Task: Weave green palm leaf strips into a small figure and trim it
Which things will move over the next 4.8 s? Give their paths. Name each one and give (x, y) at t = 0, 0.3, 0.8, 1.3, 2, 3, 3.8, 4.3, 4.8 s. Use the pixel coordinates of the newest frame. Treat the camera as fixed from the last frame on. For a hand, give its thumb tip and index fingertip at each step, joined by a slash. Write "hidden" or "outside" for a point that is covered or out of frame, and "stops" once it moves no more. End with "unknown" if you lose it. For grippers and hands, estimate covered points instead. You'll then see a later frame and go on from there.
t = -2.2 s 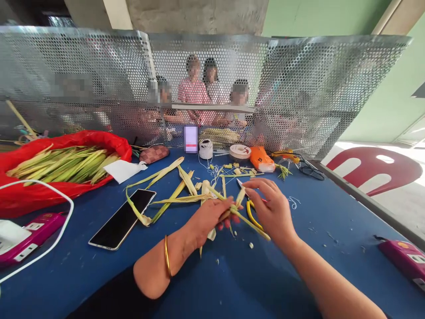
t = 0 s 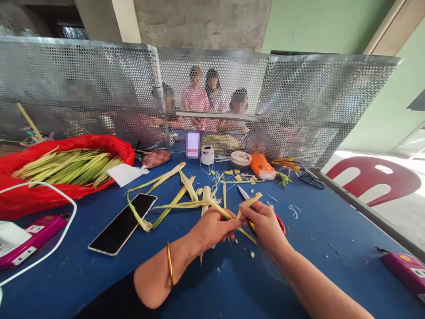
woven palm leaf figure: (237, 222) (232, 212) (231, 201) (230, 202) (228, 207) (234, 217) (241, 236) (223, 208) (217, 201)
left hand: (244, 222)/(241, 229) (235, 204)/(240, 213) (237, 205)/(237, 198) (236, 204)/(237, 198) (238, 207)/(237, 208) (241, 213)/(241, 216) (252, 240)/(245, 255) (227, 198)/(234, 207) (218, 193)/(226, 195)
right hand: (238, 204)/(242, 214) (247, 195)/(246, 194) (226, 212)/(222, 219) (228, 216)/(236, 233) (240, 203)/(241, 208) (239, 203)/(239, 211) (231, 217)/(235, 226) (230, 227)/(226, 226) (228, 226)/(223, 220)

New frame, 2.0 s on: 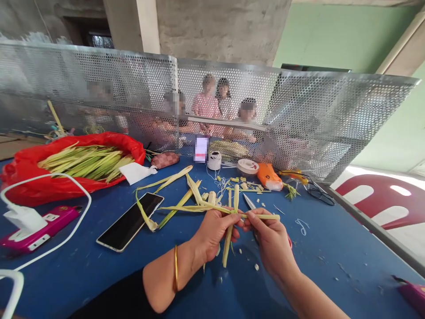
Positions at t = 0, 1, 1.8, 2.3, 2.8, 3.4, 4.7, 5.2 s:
woven palm leaf figure: (236, 214) (241, 225) (247, 245) (230, 215) (223, 206) (238, 219) (229, 210) (242, 219)
left hand: (246, 215)/(244, 216) (249, 222)/(248, 225) (258, 251)/(250, 266) (235, 205)/(240, 214) (226, 199)/(233, 202) (241, 211)/(248, 217) (231, 208)/(231, 207) (251, 228)/(255, 228)
right hand: (248, 211)/(248, 217) (247, 211)/(246, 219) (238, 225)/(241, 234) (237, 234)/(232, 234) (235, 233)/(230, 226) (248, 213)/(250, 221) (235, 223)/(234, 221) (248, 214)/(250, 225)

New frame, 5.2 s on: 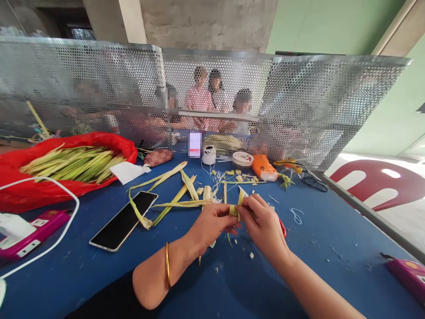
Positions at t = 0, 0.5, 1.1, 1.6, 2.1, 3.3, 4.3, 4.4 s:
woven palm leaf figure: (234, 211) (228, 205) (226, 202) (223, 199) (229, 204) (232, 205) stops
left hand: (243, 219)/(248, 219) (237, 210)/(240, 210) (233, 204)/(235, 207) (230, 201)/(229, 202) (237, 206)/(237, 208) (238, 210)/(232, 206) (232, 211)/(230, 205) (234, 211)/(230, 206)
right hand: (241, 206)/(243, 216) (236, 207)/(235, 207) (236, 209)/(234, 216) (236, 203)/(233, 215) (236, 215)/(228, 214) (239, 206)/(236, 210) (239, 209)/(240, 219) (239, 208)/(241, 219)

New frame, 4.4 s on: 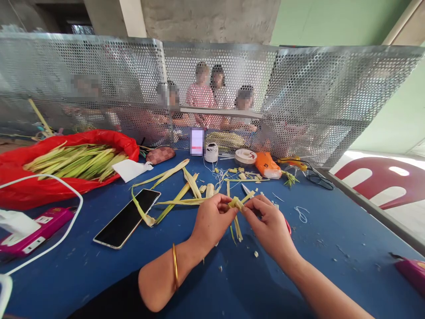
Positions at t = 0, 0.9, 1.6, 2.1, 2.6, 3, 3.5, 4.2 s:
woven palm leaf figure: (236, 205) (234, 202) (234, 203) (236, 204) (238, 208) (234, 200) (236, 202) (249, 228)
left hand: (237, 209)/(234, 204) (237, 207)/(234, 203) (238, 209)/(237, 205) (240, 209)/(238, 204) (240, 214)/(242, 208) (238, 203)/(238, 199) (238, 208)/(242, 205) (250, 236)/(253, 237)
right hand: (243, 206)/(245, 217) (243, 208)/(237, 201) (246, 205)/(238, 205) (243, 203)/(240, 205) (243, 204)/(246, 207) (243, 203)/(247, 205) (243, 207)/(244, 210) (245, 211)/(249, 217)

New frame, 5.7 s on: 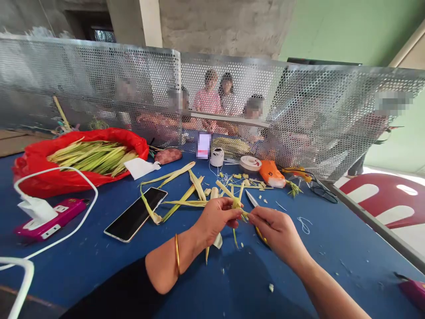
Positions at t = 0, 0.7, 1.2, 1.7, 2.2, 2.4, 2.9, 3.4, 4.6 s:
woven palm leaf figure: (239, 208) (249, 221) (230, 196) (238, 204) (234, 200) (233, 200) (240, 205) (235, 206) (241, 215)
left hand: (250, 211)/(244, 207) (256, 232)/(258, 231) (240, 198)/(239, 197) (249, 207)/(247, 203) (242, 200)/(239, 199) (241, 201)/(238, 200) (244, 203)/(244, 199) (241, 205)/(241, 202) (252, 218)/(249, 217)
right hand: (248, 214)/(254, 230) (250, 208)/(255, 219) (243, 208)/(243, 213) (234, 215)/(231, 221) (232, 223)/(230, 236) (229, 225)/(230, 240) (235, 215)/(233, 230) (229, 224)/(232, 243) (263, 194)/(253, 206)

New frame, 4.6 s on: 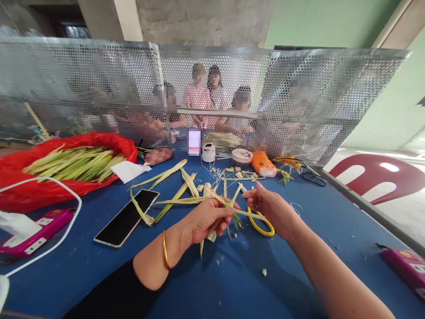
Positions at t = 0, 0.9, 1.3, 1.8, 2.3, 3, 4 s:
woven palm leaf figure: (230, 208) (240, 229) (244, 236) (243, 238) (237, 210) (226, 202) (223, 199)
left hand: (240, 210)/(239, 209) (249, 221)/(243, 230) (251, 225)/(255, 238) (253, 232)/(248, 249) (236, 199)/(247, 211) (224, 199)/(228, 199) (228, 198)/(227, 198)
right hand: (250, 186)/(243, 199) (243, 193)/(243, 204) (236, 207)/(237, 216) (237, 205)/(244, 212) (260, 181)/(254, 180) (233, 206)/(236, 221) (236, 206)/(240, 215)

